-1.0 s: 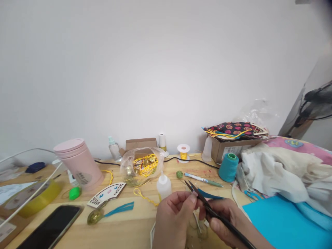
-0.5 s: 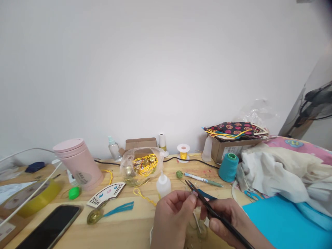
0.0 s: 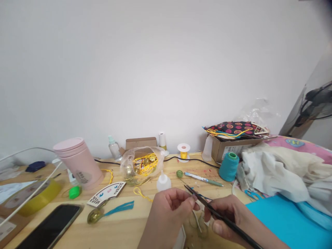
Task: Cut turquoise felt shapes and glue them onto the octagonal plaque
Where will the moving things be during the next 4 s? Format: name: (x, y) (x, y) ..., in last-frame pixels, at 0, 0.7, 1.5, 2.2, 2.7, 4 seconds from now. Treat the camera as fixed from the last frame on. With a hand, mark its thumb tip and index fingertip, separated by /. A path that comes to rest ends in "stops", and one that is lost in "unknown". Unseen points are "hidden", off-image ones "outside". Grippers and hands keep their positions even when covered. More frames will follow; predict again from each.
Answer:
black-handled scissors: (218, 215) (224, 219) (227, 186) (215, 201) (215, 203) (207, 209)
turquoise felt strip: (206, 199) hidden hidden (240, 200) stops
left hand: (196, 196)/(198, 202) (194, 208)/(196, 211) (203, 204)/(204, 214) (201, 201)/(203, 212) (202, 203)/(205, 212) (147, 190)/(146, 196)
right hand: (211, 229)/(214, 231) (216, 236)/(221, 234) (216, 175)/(213, 183) (201, 205)/(201, 197) (204, 208)/(199, 198) (200, 203)/(193, 195)

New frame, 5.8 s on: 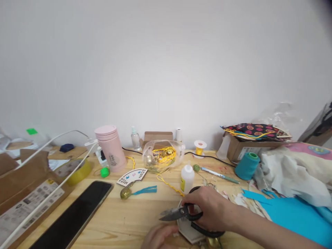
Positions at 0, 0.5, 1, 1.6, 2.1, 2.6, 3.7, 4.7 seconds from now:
black-handled scissors: (191, 215) (217, 197) (233, 193) (242, 187) stops
right hand: (197, 216)/(190, 216) (218, 200)/(205, 189) (239, 201)/(224, 196) (207, 194)/(202, 198) (207, 194)/(203, 199) (205, 208)/(197, 210) (210, 207)/(200, 210) (212, 189)/(215, 196)

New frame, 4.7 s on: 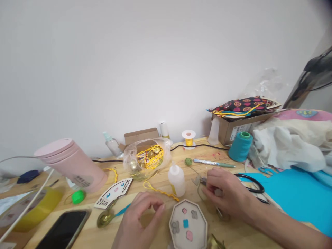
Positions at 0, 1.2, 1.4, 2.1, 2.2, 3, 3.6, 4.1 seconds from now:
white squeeze glue bottle: (177, 180) (189, 137) (209, 154) (208, 181) (209, 180) (201, 182) (192, 185) (191, 188)
white octagonal plaque: (188, 225) (188, 225) (188, 225) (188, 225) (188, 225) (187, 232) (190, 233) (190, 233)
small pink fabric cutout: (184, 211) (184, 211) (184, 211) (185, 211) (186, 209) (173, 213) hidden hidden
left hand: (164, 204)/(163, 212) (200, 130)/(189, 121) (187, 179)/(188, 169) (182, 208)/(187, 209) (183, 209)/(188, 210) (171, 215)/(172, 219) (174, 234)/(176, 236) (174, 232)/(177, 235)
right hand: (207, 187)/(211, 195) (198, 132)/(180, 130) (213, 139)/(202, 146) (201, 196)/(197, 185) (200, 194)/(197, 184) (187, 204)/(192, 196) (179, 208)/(186, 197) (177, 214)/(183, 199)

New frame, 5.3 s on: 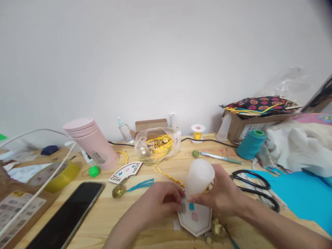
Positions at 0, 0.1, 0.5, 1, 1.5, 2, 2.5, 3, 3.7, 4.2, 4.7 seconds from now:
white squeeze glue bottle: (199, 179) (198, 178) (205, 173) (204, 181) (203, 183) (203, 180) (215, 159) (219, 156) stops
left hand: (180, 209)/(184, 209) (180, 209)/(183, 210) (181, 208)/(182, 210) (181, 208)/(184, 209) (181, 210)/(183, 212) (181, 209)/(184, 209) (184, 203)/(184, 205) (187, 194)/(188, 197) (188, 194)/(188, 198) (185, 192)/(186, 190) (185, 208)/(186, 190)
right hand: (188, 199)/(195, 189) (192, 201)/(192, 187) (194, 192)/(196, 177) (191, 202)/(196, 188) (188, 203)/(192, 187) (190, 200)/(196, 188) (203, 166)/(204, 161) (210, 156)/(209, 156) (211, 157)/(209, 156) (211, 157)/(209, 157) (214, 155)/(211, 154)

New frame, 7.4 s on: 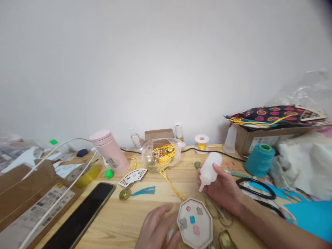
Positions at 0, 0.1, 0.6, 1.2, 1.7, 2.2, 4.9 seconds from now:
left hand: (177, 228)/(178, 213) (177, 225)/(178, 211) (182, 221)/(184, 216) (182, 222)/(186, 218) (181, 223)/(185, 220) (181, 225)/(183, 217) unknown

